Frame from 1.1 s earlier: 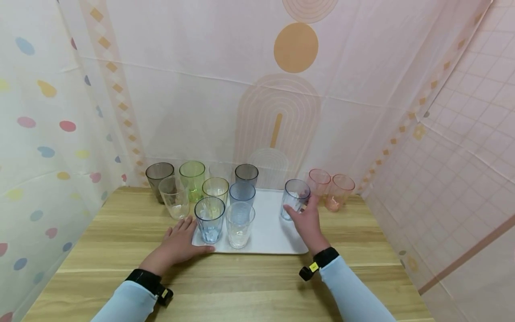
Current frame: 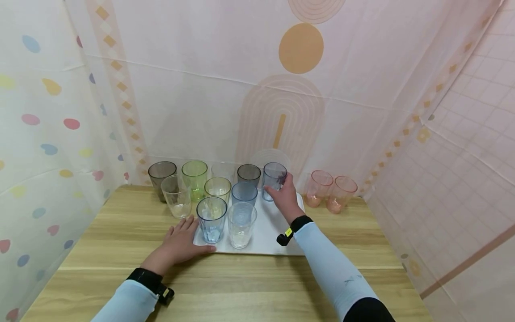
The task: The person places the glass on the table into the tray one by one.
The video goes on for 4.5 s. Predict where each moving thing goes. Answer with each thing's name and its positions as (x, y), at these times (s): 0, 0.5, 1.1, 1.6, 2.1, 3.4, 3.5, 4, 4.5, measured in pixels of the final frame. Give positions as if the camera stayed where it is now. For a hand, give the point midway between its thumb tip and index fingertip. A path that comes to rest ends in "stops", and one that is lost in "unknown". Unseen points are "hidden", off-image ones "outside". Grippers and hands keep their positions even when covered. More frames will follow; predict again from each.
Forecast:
pink glass: (342, 193) (342, 193) (342, 193) (342, 193) (342, 193) (336, 203) (332, 205) (301, 205) (279, 202)
right hand: (262, 179) (261, 180) (261, 182) (285, 197) (335, 196) (323, 199) (320, 200) (290, 202) (267, 198)

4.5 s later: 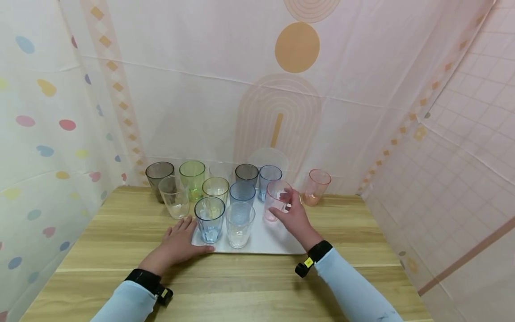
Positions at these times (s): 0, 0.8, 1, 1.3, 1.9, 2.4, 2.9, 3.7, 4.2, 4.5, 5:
pink glass: (316, 187) (316, 187) (316, 187) (316, 187) (316, 187) (316, 186) (316, 187) (309, 208) (284, 223) (273, 222) (270, 226)
right hand: (266, 198) (258, 200) (258, 201) (260, 201) (306, 195) (304, 183) (306, 182) (300, 204) (273, 217) (263, 217) (260, 221)

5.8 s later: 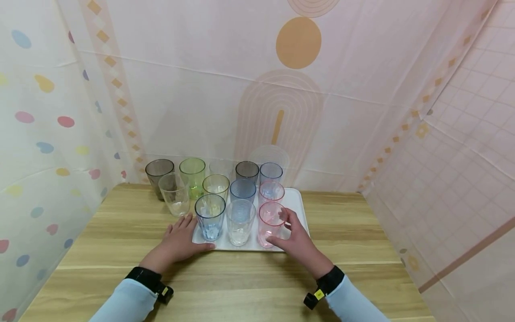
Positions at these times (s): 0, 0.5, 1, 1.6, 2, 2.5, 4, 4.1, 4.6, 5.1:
clear glass: (175, 194) (175, 194) (175, 194) (174, 194) (171, 203) (185, 237) (286, 255) (292, 253) (302, 237) (302, 195)
left hand: (195, 230) (193, 228) (158, 202) (162, 192) (159, 201) (176, 238) (201, 248) (189, 244) (172, 240) (171, 242)
right hand: (262, 222) (286, 243) (297, 265) (295, 266) (293, 266) (276, 263) (275, 251) (281, 249) (292, 231) (291, 189)

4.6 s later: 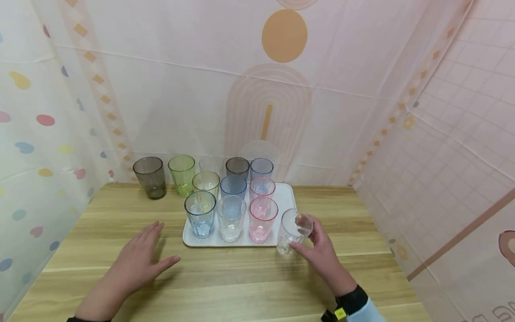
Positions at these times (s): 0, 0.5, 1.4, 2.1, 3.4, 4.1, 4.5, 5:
clear glass: (293, 232) (293, 190) (284, 178) stops
dark grey glass: (150, 177) (150, 177) (150, 177) (150, 177) (152, 176) (143, 207) (154, 227) (224, 247)
left hand: (162, 239) (161, 241) (160, 240) (160, 241) (135, 168) (130, 199) (142, 223) (210, 245)
right hand: (283, 226) (282, 184) (273, 173) (273, 175) (292, 217) (295, 227) (286, 232) (257, 244)

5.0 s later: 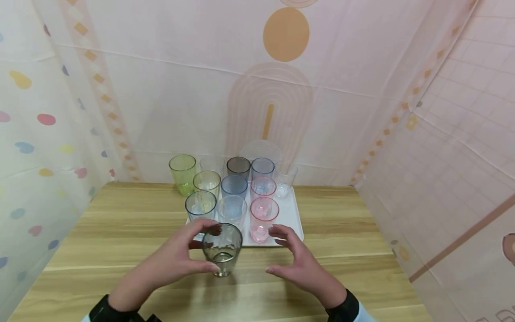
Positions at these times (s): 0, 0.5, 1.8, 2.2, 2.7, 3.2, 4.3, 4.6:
dark grey glass: (222, 249) (252, 254) (293, 234) (296, 206) (288, 196) stops
left hand: (210, 245) (240, 252) (157, 241) (156, 241) (154, 242) (152, 243) (160, 172) (166, 167)
right hand: (257, 245) (243, 252) (283, 230) (285, 202) (280, 191) (278, 193) (291, 230) (292, 248)

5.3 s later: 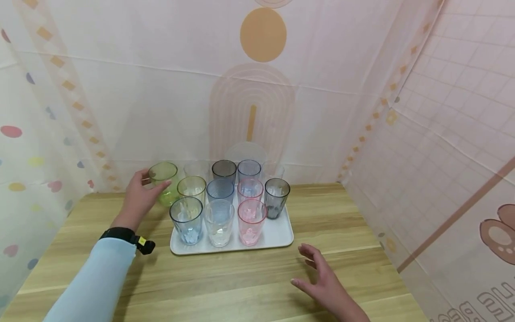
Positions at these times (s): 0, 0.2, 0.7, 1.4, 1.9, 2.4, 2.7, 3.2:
green glass: (165, 182) (156, 191) (136, 237) (229, 267) (245, 273) (261, 266) (274, 263) hidden
left hand: (149, 175) (140, 183) (122, 232) (214, 265) (230, 270) (185, 262) (147, 260) unknown
right hand: (284, 260) (283, 259) (278, 258) (241, 267) (234, 269) (250, 264) (262, 260) unknown

